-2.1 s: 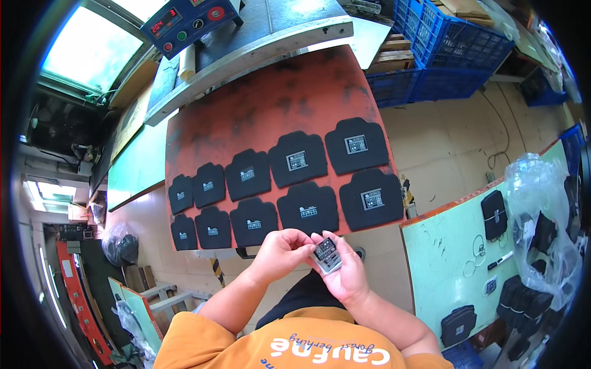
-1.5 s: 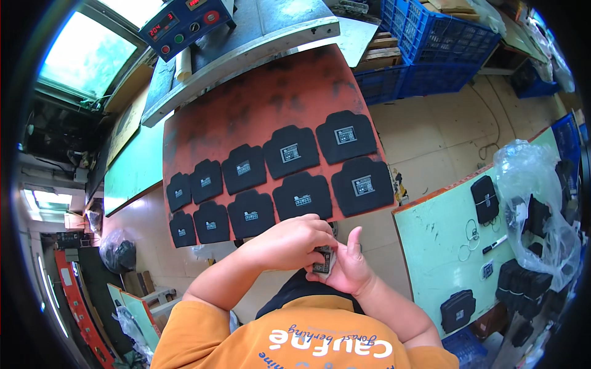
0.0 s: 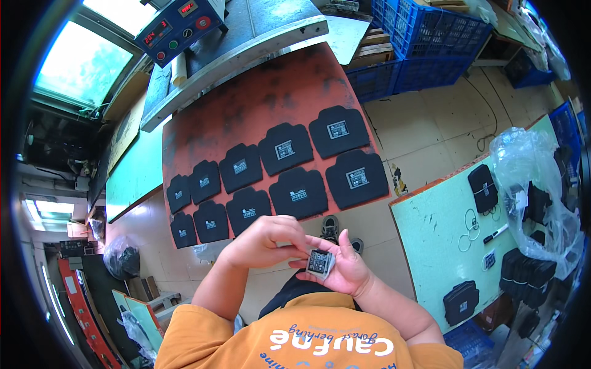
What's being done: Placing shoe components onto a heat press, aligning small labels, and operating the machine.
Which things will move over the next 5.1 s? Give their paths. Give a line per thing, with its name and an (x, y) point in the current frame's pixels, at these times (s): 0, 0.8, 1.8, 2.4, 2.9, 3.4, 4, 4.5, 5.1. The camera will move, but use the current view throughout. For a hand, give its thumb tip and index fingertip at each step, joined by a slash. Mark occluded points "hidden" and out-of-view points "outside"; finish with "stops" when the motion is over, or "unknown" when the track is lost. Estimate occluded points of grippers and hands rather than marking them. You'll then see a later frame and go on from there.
stack of small printed labels: (319, 264) (324, 235) (322, 234) (320, 232) (319, 231) (332, 262) (347, 297) (335, 357) outside
small clear printed label: hidden (297, 201) (297, 203) (297, 204) (295, 205) outside stops
left hand: (299, 254)/(305, 248) (289, 198)/(288, 198) (288, 197)/(286, 197) (289, 197)/(287, 197) (287, 197)/(286, 198) (266, 192)/(265, 188) (320, 201)/(315, 200) (339, 338)/(338, 332) outside
right hand: (349, 227)/(301, 240) (325, 225)/(318, 212) (321, 225)/(312, 213) (318, 224)/(308, 212) (317, 224)/(307, 210) (297, 223)/(290, 209) (359, 291)/(364, 277) (347, 359)/(354, 352) outside

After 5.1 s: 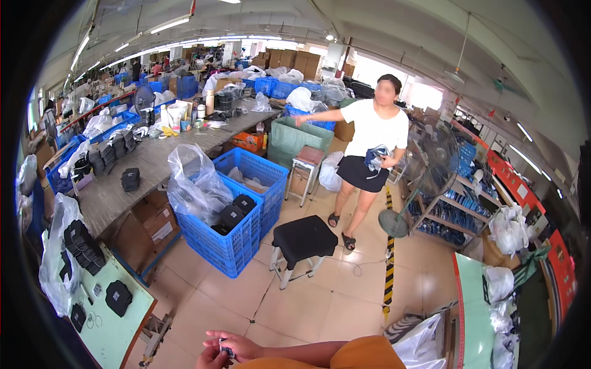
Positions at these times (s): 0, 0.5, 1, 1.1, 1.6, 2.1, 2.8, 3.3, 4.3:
stack of small printed labels: (225, 351) (221, 348) (210, 349) (215, 347) (211, 353) (211, 355) (215, 351) (212, 349) (205, 346)
left hand: (226, 352)/(229, 349) (223, 351)/(226, 352) (212, 351)/(217, 350) (216, 348)/(220, 348) (213, 356)/(217, 353) (211, 357)/(214, 356) (217, 354)/(220, 352) unknown
right hand: (220, 343)/(207, 333) (213, 343)/(200, 334) (285, 283)/(258, 280) (409, 304)/(353, 307) (432, 337)/(429, 346) (302, 330)/(276, 322) outside outside (215, 345)/(199, 329)

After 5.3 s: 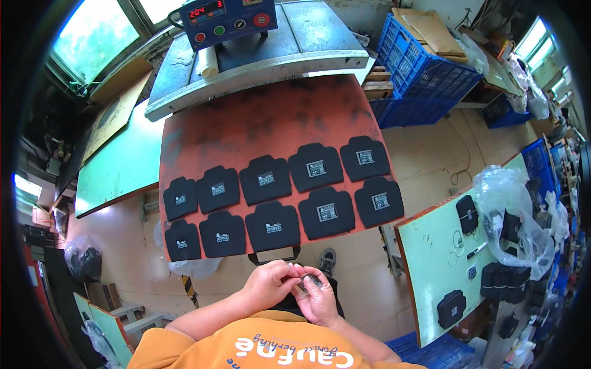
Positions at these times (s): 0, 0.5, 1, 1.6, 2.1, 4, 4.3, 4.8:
stack of small printed labels: (312, 281) (347, 252) (336, 251) stops
left hand: (300, 278)/(297, 273) (301, 223)/(300, 221) (313, 216)/(313, 208) stops
right hand: (309, 277)/(308, 268) (341, 251)/(337, 245) (331, 251)/(326, 248) (332, 251)/(328, 249) stops

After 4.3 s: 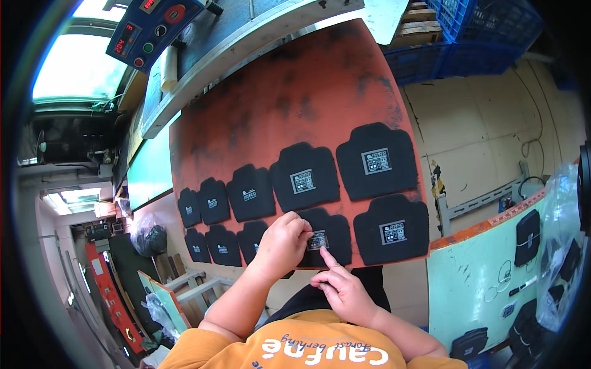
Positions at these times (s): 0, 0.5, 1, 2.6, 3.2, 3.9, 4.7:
stack of small printed labels: (327, 285) (329, 285) (341, 294) (274, 236) (274, 236) (274, 237) (266, 229)
left hand: (311, 234)/(308, 232) (310, 234)/(308, 230) (311, 275)/(307, 271) (248, 189)/(247, 187) stops
right hand: (324, 287)/(318, 283) (325, 285)/(320, 283) (334, 294)/(326, 283) (271, 229)/(268, 219) (271, 230)/(268, 219) (270, 230)/(267, 218) (262, 223)/(257, 211)

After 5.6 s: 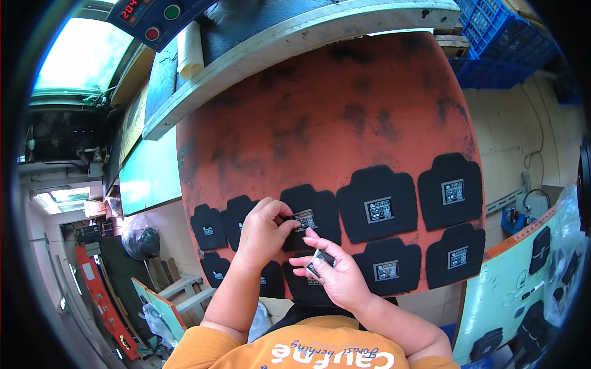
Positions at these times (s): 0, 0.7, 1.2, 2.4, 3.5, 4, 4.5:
stack of small printed labels: (319, 264) (320, 263) (321, 263) (343, 312) (344, 312) (344, 312) hidden
small clear printed label: hidden hidden hidden (310, 293) hidden (314, 277) (314, 278)
left hand: (295, 222)/(287, 215) (294, 223)/(289, 214) (294, 224)/(288, 214) (301, 286)/(299, 285) unknown

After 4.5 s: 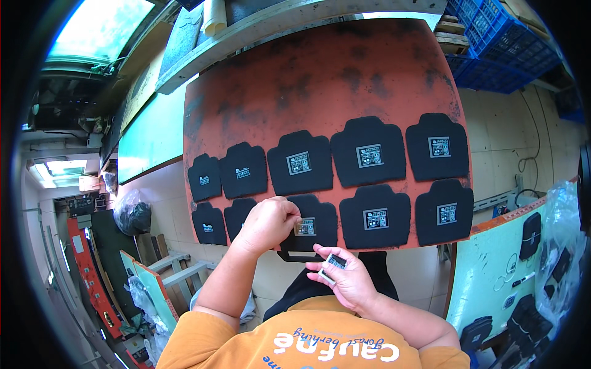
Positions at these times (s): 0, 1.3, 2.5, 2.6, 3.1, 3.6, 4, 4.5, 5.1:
stack of small printed labels: hidden (315, 264) (271, 263) (271, 263) (270, 264) (270, 263) (267, 262) (265, 263) hidden
left hand: (297, 219)/(297, 218) (294, 260)/(290, 253) (246, 221)/(245, 217) stops

